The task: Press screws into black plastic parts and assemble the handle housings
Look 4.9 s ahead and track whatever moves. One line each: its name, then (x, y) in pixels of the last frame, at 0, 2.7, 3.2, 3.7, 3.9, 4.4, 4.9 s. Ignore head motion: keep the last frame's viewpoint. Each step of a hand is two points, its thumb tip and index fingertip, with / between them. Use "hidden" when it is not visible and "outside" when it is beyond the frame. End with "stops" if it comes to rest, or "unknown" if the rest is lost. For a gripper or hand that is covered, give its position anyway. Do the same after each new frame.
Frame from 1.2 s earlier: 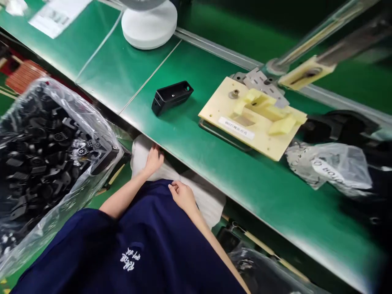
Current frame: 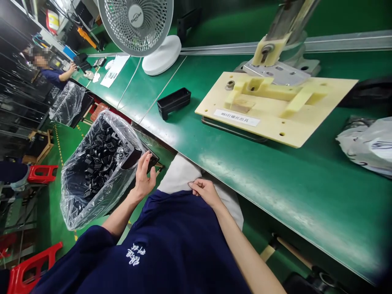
black rectangular handle housing: (174, 103) hidden hidden hidden (175, 152) (190, 186) (172, 202)
black clamp piece with knob: hidden outside outside outside outside (240, 197) (192, 199)

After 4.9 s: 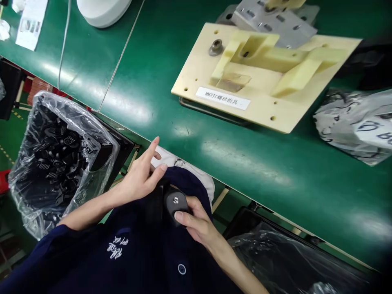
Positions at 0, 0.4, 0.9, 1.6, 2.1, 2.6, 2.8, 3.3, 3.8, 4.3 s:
black rectangular handle housing: (156, 206) (148, 194) (148, 194) (146, 196) (139, 190) (140, 190) (143, 191) (143, 196) (143, 197) (142, 191)
black clamp piece with knob: (176, 205) (169, 200) (194, 202) (168, 218) (164, 205) (163, 204) (168, 200) (165, 201) (162, 197) (159, 202)
left hand: (164, 163)/(157, 134) (129, 166)/(132, 151) (146, 177)/(142, 158) (142, 178)/(144, 160) (142, 180)/(126, 152) (142, 182)/(127, 153) (145, 180)/(131, 155) (150, 183)/(127, 156) (149, 176)/(132, 161) (147, 175)/(129, 157)
right hand: (174, 208)/(171, 211) (165, 203)/(164, 206) (186, 209)/(178, 199) (163, 214)/(162, 215) (155, 212)/(160, 185) (152, 212)/(154, 197) (155, 209)/(160, 198) (152, 212)/(164, 206) (152, 205)/(162, 195) (147, 210)/(154, 197)

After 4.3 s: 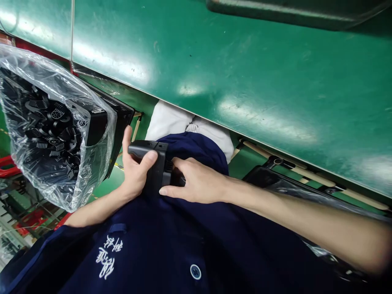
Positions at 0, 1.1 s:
black clamp piece with knob: (175, 176) (184, 161)
left hand: (156, 145)/(130, 126) (157, 149)/(135, 120)
right hand: (161, 185)/(168, 170) (165, 168)/(167, 152)

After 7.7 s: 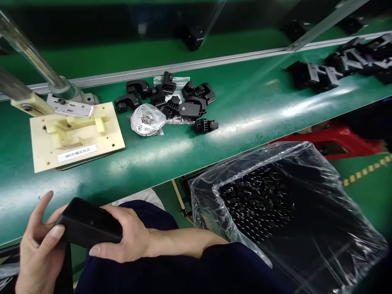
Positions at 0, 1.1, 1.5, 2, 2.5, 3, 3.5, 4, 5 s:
black rectangular handle housing: (89, 224) (64, 247) (70, 261) (77, 278) (86, 286) (78, 280) (73, 276) (37, 259) (84, 211)
black clamp piece with knob: (205, 126) (159, 176) (107, 219) (103, 242) (100, 247) (110, 272) (98, 246) (67, 219) (136, 186)
left hand: (67, 217)/(52, 192) (46, 219)/(36, 210) (53, 228)/(49, 218) (71, 237)/(58, 234) (78, 248)/(80, 251) (74, 247)/(59, 246) (74, 244)/(62, 240) (11, 243)/outside (9, 241)/outside
right hand: (81, 258)/(97, 219) (161, 172)/(150, 180) (98, 234)/(112, 230) (108, 239)/(113, 238) (108, 237)/(116, 237) (116, 272)/(120, 269) (96, 255)/(109, 245) (74, 244)/(75, 198) (126, 218)/(125, 189)

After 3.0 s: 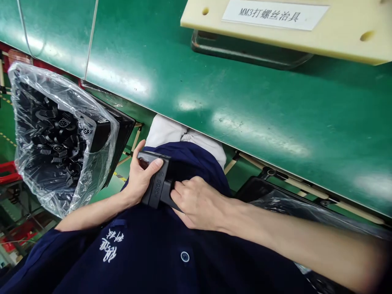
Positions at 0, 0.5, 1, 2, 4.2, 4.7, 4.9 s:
black rectangular handle housing: (154, 178) (152, 172) (144, 140) (275, 151) hidden hidden hidden
black clamp piece with knob: (172, 194) (176, 169) (192, 130) hidden hidden hidden hidden
left hand: (163, 154)/(144, 139) (163, 151)/(147, 136) (144, 110)/(120, 92) unknown
right hand: (175, 196)/(177, 197) (169, 172)/(180, 175) (193, 167)/(209, 110) (342, 235)/(364, 175) unknown

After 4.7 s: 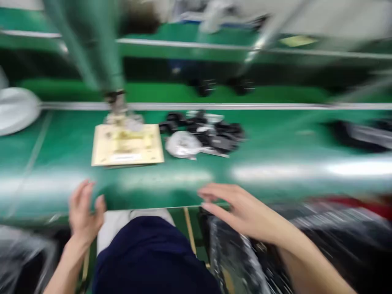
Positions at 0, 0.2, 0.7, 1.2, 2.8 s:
left hand: (109, 192)/(103, 177) (92, 196)/(84, 183) (91, 199)/(80, 182) (82, 203)/(104, 194) (99, 213)/(98, 183)

